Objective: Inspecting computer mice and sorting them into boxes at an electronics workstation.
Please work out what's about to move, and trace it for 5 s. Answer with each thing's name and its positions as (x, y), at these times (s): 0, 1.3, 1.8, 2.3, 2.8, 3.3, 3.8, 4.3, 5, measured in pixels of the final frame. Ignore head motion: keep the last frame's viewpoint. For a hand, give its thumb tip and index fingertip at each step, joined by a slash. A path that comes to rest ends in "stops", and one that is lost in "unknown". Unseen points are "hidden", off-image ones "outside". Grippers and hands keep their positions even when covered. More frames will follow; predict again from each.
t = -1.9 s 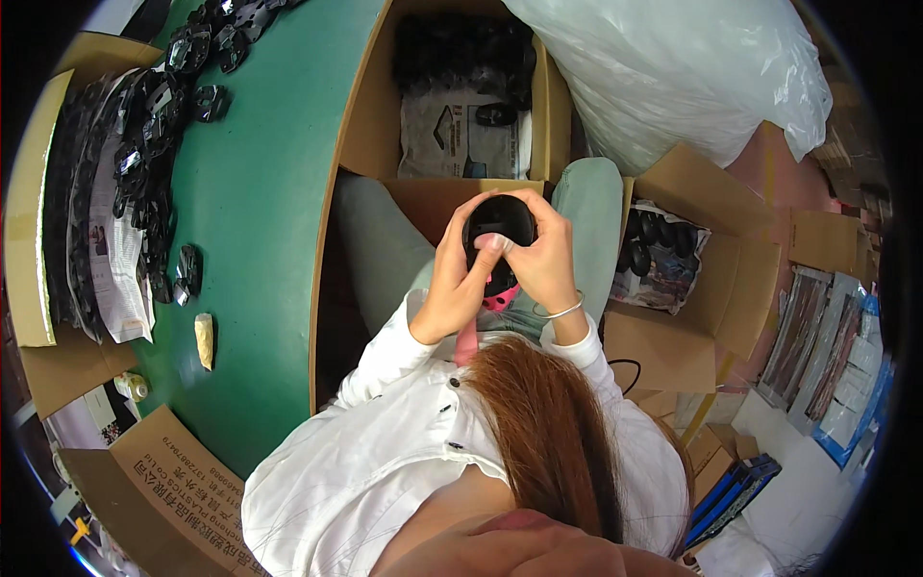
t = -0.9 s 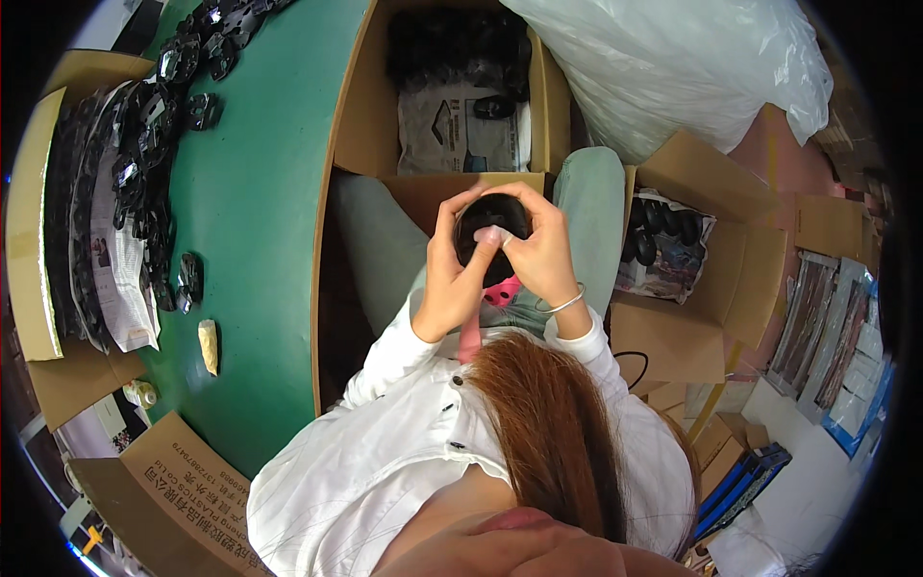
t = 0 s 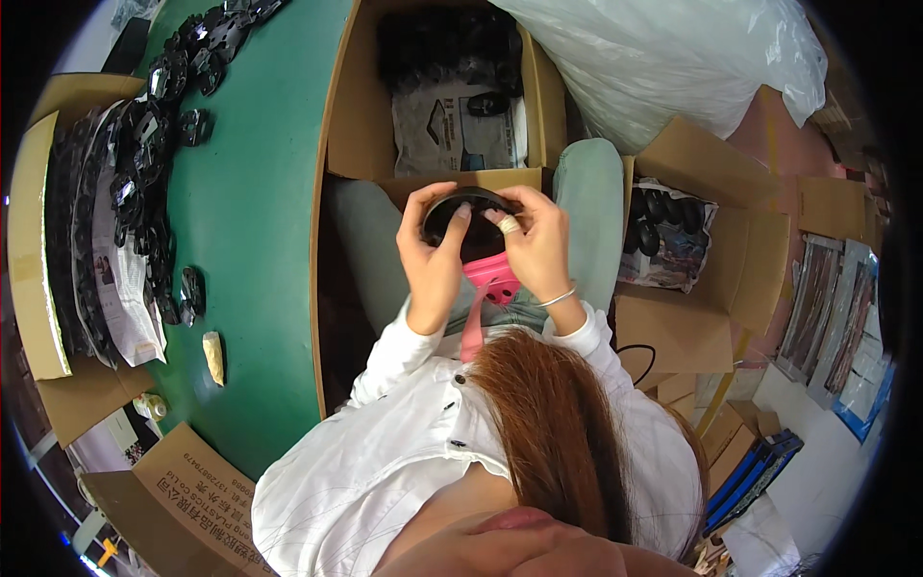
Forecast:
black mouse shell: (469, 221) (669, 242) stops
black mouse shell: (487, 104) (487, 104) (487, 104) (487, 104) (493, 113) (501, 129) (499, 206) (492, 213) (521, 204)
black mouse button cover: hidden hidden hidden (536, 192) (584, 176) (579, 168) (565, 249) (548, 224) (549, 220)
left hand: (463, 214)/(454, 191) (163, 224)/(137, 240) (129, 292)/(117, 275) (533, 173)/(546, 163) (492, 130)/(490, 118) (473, 143)/(511, 122) (500, 223)/(496, 149) (490, 200)/(481, 166) (509, 199)/(486, 156)
right hand: (495, 221)/(495, 198) (658, 254)/(669, 244) (662, 245)/(667, 232) (548, 198)/(544, 161) (588, 170)/(586, 166) (571, 162)/(576, 158) (566, 254)/(566, 253) (564, 246)/(552, 201) (557, 235)/(561, 179)

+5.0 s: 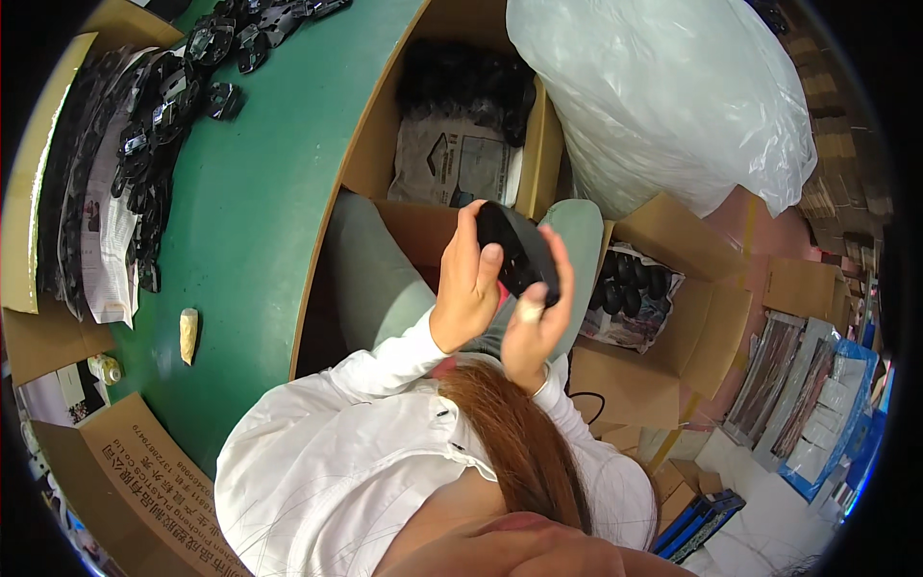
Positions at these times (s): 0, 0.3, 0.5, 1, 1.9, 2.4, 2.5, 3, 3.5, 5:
black mouse shell: (516, 252) (504, 248) (519, 277) (508, 264) (506, 264) (491, 252) (479, 248) (497, 252) (506, 234) (658, 302)
left hand: (504, 245)/(490, 204) (501, 250)/(497, 199) (507, 278)/(526, 236) (513, 268)/(517, 227) (510, 264)/(518, 228) (495, 249)/(497, 217) (475, 236)/(474, 208) (481, 251)/(483, 229) (490, 243)/(492, 229) (144, 95)/(160, 87)
right hand: (542, 284)/(552, 236) (515, 266)/(524, 240) (510, 272)/(523, 240) (504, 265)/(513, 238) (496, 263)/(498, 237) (489, 253)/(495, 236) (479, 258)/(484, 245) (510, 254)/(512, 248) (519, 260)/(524, 235) (646, 304)/(653, 290)

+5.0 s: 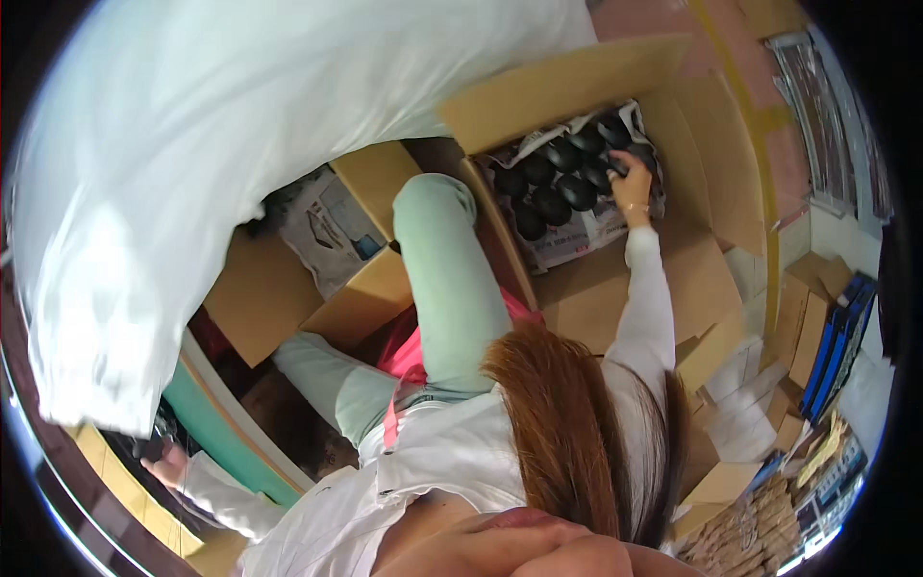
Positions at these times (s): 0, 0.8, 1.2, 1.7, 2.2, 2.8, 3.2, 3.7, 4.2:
black mouse shell: (623, 167) (582, 214) stops
black mouse shell: hidden hidden (328, 166) (292, 322) (318, 401) (322, 434) (320, 431) (298, 426) (304, 429)
black mouse button cover: (151, 447) (413, 269) (409, 256) (285, 375) (309, 425) (323, 434) (339, 429) (317, 435) (323, 437)
left hand: (141, 431)/(142, 417) (333, 177)/(339, 170) (334, 170)/(332, 159) (284, 328)/(304, 310) (277, 378)/(320, 394) (296, 398)/(337, 429) (293, 401)/(316, 443) (328, 442)/(285, 409) (306, 429)/(300, 396)
right hand: (615, 177)/(610, 156) (400, 290)/(406, 263) (404, 260)/(406, 246) (281, 405)/(278, 332) (332, 433)/(276, 411) (349, 461)/(299, 427) (354, 461)/(314, 409) (324, 447)/(290, 411) (314, 459)/(293, 417)

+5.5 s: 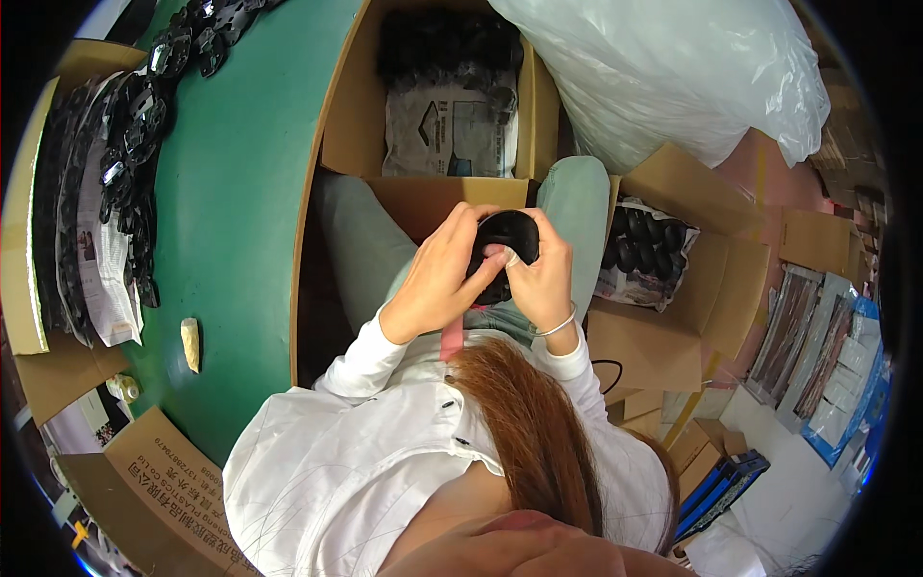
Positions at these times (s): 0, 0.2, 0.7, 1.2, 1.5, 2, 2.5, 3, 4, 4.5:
black mouse shell: (503, 252) (501, 254) (515, 240) (524, 238) (522, 240) (521, 243) (505, 253) (497, 253) (485, 229) (591, 251)
left hand: (498, 260)/(496, 214) (496, 261)/(497, 215) (484, 286)/(483, 246) (491, 285)/(482, 243) (468, 284)/(469, 246) (482, 266)/(483, 217) (510, 257)/(515, 216) (505, 243)/(511, 202) (475, 227)/(479, 203) (576, 265)/(582, 263)
right hand: (498, 252)/(507, 224) (498, 252)/(505, 226) (514, 233)/(531, 210) (517, 228)/(539, 211) (515, 232)/(538, 214) (515, 239)/(535, 215) (500, 250)/(507, 228) (500, 246)/(499, 220) (515, 237)/(519, 220) (576, 272)/(636, 231)

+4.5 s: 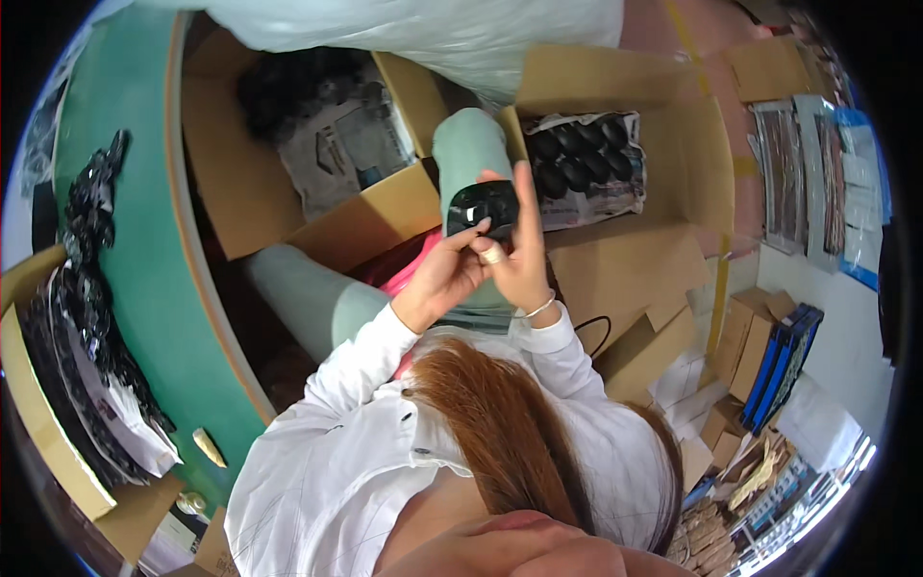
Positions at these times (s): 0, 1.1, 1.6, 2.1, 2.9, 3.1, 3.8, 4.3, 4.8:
black mouse shell: (483, 211) (538, 220) (532, 223) (544, 210) hidden hidden hidden hidden hidden
clear plastic sheet: hidden hidden hidden hidden (277, 111) (277, 111) (306, 100) hidden hidden
left hand: (479, 230)/(489, 223) (654, 257)/(686, 296) (595, 255)/(626, 288) (430, 210)/(466, 219) (299, 250)/(307, 242) (330, 181)/(332, 176) (308, 147)/(310, 143) (317, 117)/(320, 114) (345, 99)/(345, 106)
right hand: (469, 244)/(515, 166) (540, 215)/(540, 209) (546, 215)/(544, 211) (542, 204)/(534, 202) (389, 129)/(386, 120) (389, 124)/(386, 119) (334, 89)/(336, 83) (337, 96)/(346, 92) (352, 94)/(358, 90)

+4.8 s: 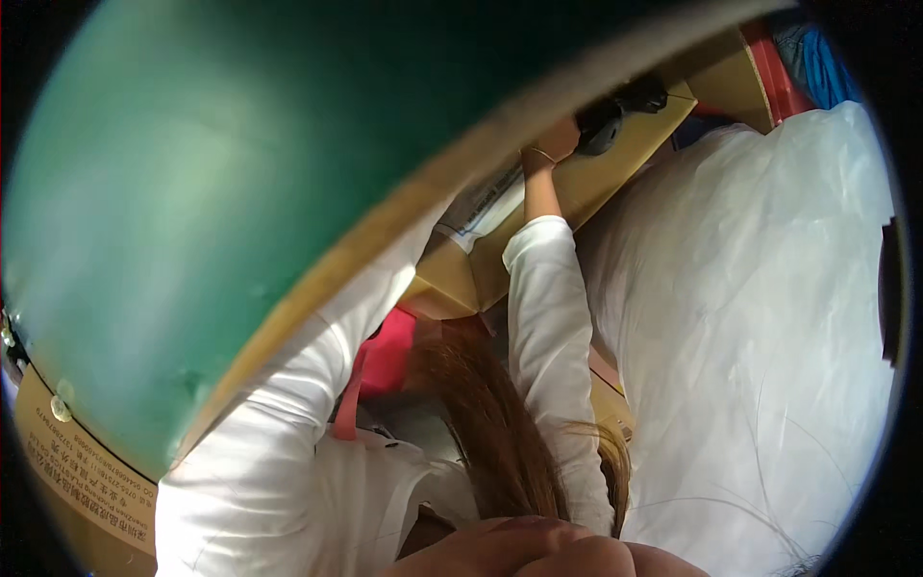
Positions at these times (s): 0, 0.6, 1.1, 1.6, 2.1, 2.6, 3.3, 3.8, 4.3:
clear plastic sheet: hidden hidden hidden hidden (551, 139) (497, 206) (474, 218) (464, 186) (461, 202)
left hand: (533, 103)/(523, 106) (531, 95)/(525, 97) (468, 245)/(453, 244) (476, 85)/(475, 82) (468, 66)/(485, 35) (411, 157)/(425, 127) (452, 124)/(448, 117) (424, 91)/(419, 107) (456, 79)/(433, 96)
right hand: (543, 110)/(549, 112) (509, 107)/(520, 93) (557, 122)/(567, 113) (553, 135)/(559, 128) (592, 151)/(587, 146) (550, 181)/(542, 183) (521, 212)/(537, 212) (536, 178)/(540, 179) (541, 194)/(539, 188)

